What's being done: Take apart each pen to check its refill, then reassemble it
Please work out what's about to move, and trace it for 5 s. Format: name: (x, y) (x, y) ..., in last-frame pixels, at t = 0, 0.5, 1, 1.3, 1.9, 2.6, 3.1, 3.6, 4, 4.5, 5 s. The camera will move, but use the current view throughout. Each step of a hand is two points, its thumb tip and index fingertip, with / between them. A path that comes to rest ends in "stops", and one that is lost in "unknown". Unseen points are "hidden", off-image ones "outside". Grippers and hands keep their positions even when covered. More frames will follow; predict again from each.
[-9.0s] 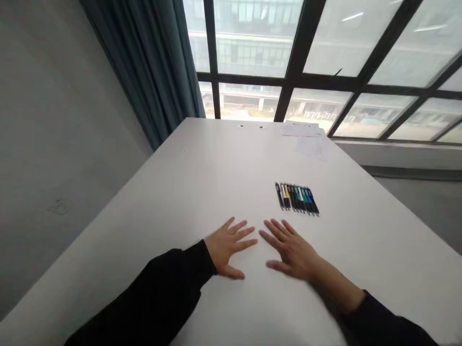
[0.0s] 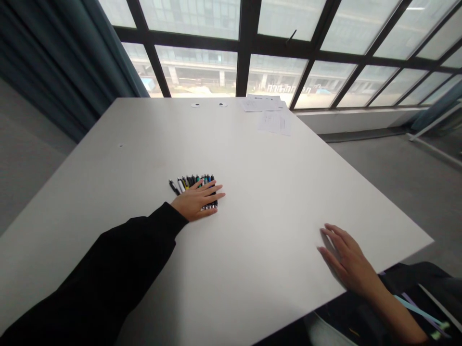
bunch of colored pens: (195, 190) (202, 192) (205, 191) (201, 190) stops
black click pen: hidden (220, 190) (220, 189) (219, 188) (219, 188) (219, 188) (219, 188) (224, 192) (222, 195) (222, 196) (234, 197)
left hand: (216, 210)/(224, 196) (208, 212)/(199, 181) (210, 211)/(208, 186) (215, 238)/(218, 204) (221, 289)/(230, 241) (221, 284)/(228, 240) (222, 203)/(217, 200) (220, 205)/(218, 204) (223, 207)/(219, 204) (221, 207)/(220, 206) (217, 200)/(219, 198)
right hand: (321, 249)/(321, 231) (274, 243)/(269, 215) (217, 211)/(217, 190) (226, 224)/(221, 197) unknown

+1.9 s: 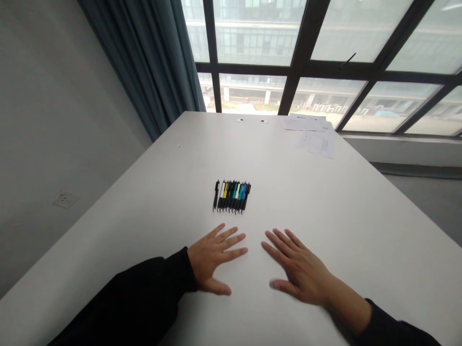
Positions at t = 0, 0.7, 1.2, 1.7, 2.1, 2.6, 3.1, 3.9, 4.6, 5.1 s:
black click pen: (246, 197) (246, 197) (246, 197) (251, 201) (248, 204) (248, 204) (260, 209) (265, 213) stops
left hand: (230, 297)/(247, 251) (231, 291)/(246, 250) (247, 212)/(243, 207) (245, 213)/(243, 211) (247, 216)/(244, 212) (245, 215)/(245, 214) (243, 207)/(245, 206) (246, 210)/(244, 215) (245, 209)/(241, 219) (245, 209)/(242, 222)

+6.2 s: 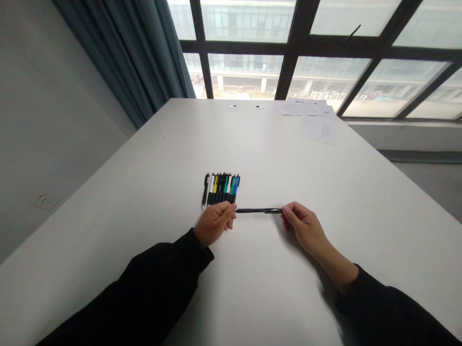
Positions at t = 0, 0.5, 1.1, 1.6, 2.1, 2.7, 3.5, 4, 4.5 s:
black click pen: (259, 210) (259, 212) (260, 212) (272, 235) (242, 223) (239, 215) stops
left hand: (236, 204)/(234, 219) (236, 203)/(233, 224) (237, 206)/(235, 225) (265, 257)/(267, 255) (269, 232)/(256, 224) (265, 212)/(259, 229) (262, 207)/(254, 227) (262, 207)/(258, 225) (262, 207)/(258, 225)
right hand: (282, 206)/(284, 218) (283, 206)/(284, 220) (284, 205)/(284, 221) (287, 206)/(286, 220) (270, 221)/(271, 237) (266, 211)/(266, 228) (264, 217)/(263, 214) (265, 213)/(265, 218) (264, 213)/(266, 216)

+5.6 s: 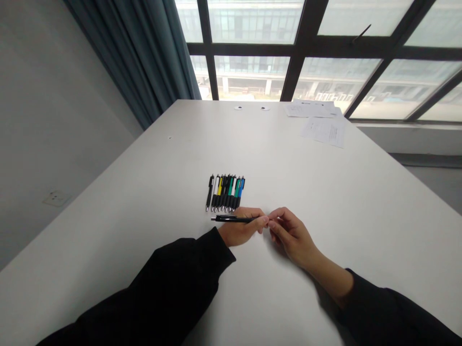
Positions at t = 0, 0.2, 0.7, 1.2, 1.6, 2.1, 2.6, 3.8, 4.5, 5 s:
small silver pen tip: hidden hidden hidden hidden hidden hidden (270, 219) (277, 231) hidden hidden
thin pen refill: hidden hidden hidden hidden hidden hidden hidden (265, 218) (271, 223) (271, 227)
right hand: (270, 222)/(269, 222) (269, 223)/(269, 223) (270, 223)/(271, 226) (271, 224)/(272, 227) (268, 223)/(266, 219) (268, 225)/(270, 225) (269, 224)/(271, 222) (281, 236)/(276, 234) (279, 228)/(275, 219) (278, 233)/(274, 230)

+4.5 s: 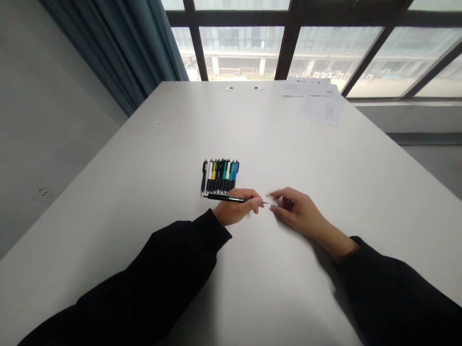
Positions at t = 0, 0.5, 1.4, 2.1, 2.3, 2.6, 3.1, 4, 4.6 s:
black click pen: (232, 199) (236, 202) (224, 194) (225, 193) (225, 194) (225, 193) (225, 194) (226, 194) (232, 203)
left hand: (261, 200)/(261, 210) (265, 205)/(264, 214) (255, 195)/(253, 203) (255, 194)/(254, 203) (256, 194)/(254, 203) (256, 194)/(254, 203) (256, 193)/(254, 203) (256, 193)/(255, 203) (263, 204)/(261, 212)
right hand: (273, 207)/(270, 199) (272, 211)/(268, 209) (278, 213)/(278, 215) (279, 211)/(278, 212) (278, 210)/(279, 211) (277, 209)/(278, 209) (281, 209)/(277, 209) (279, 210)/(280, 212) (278, 212)/(274, 208)

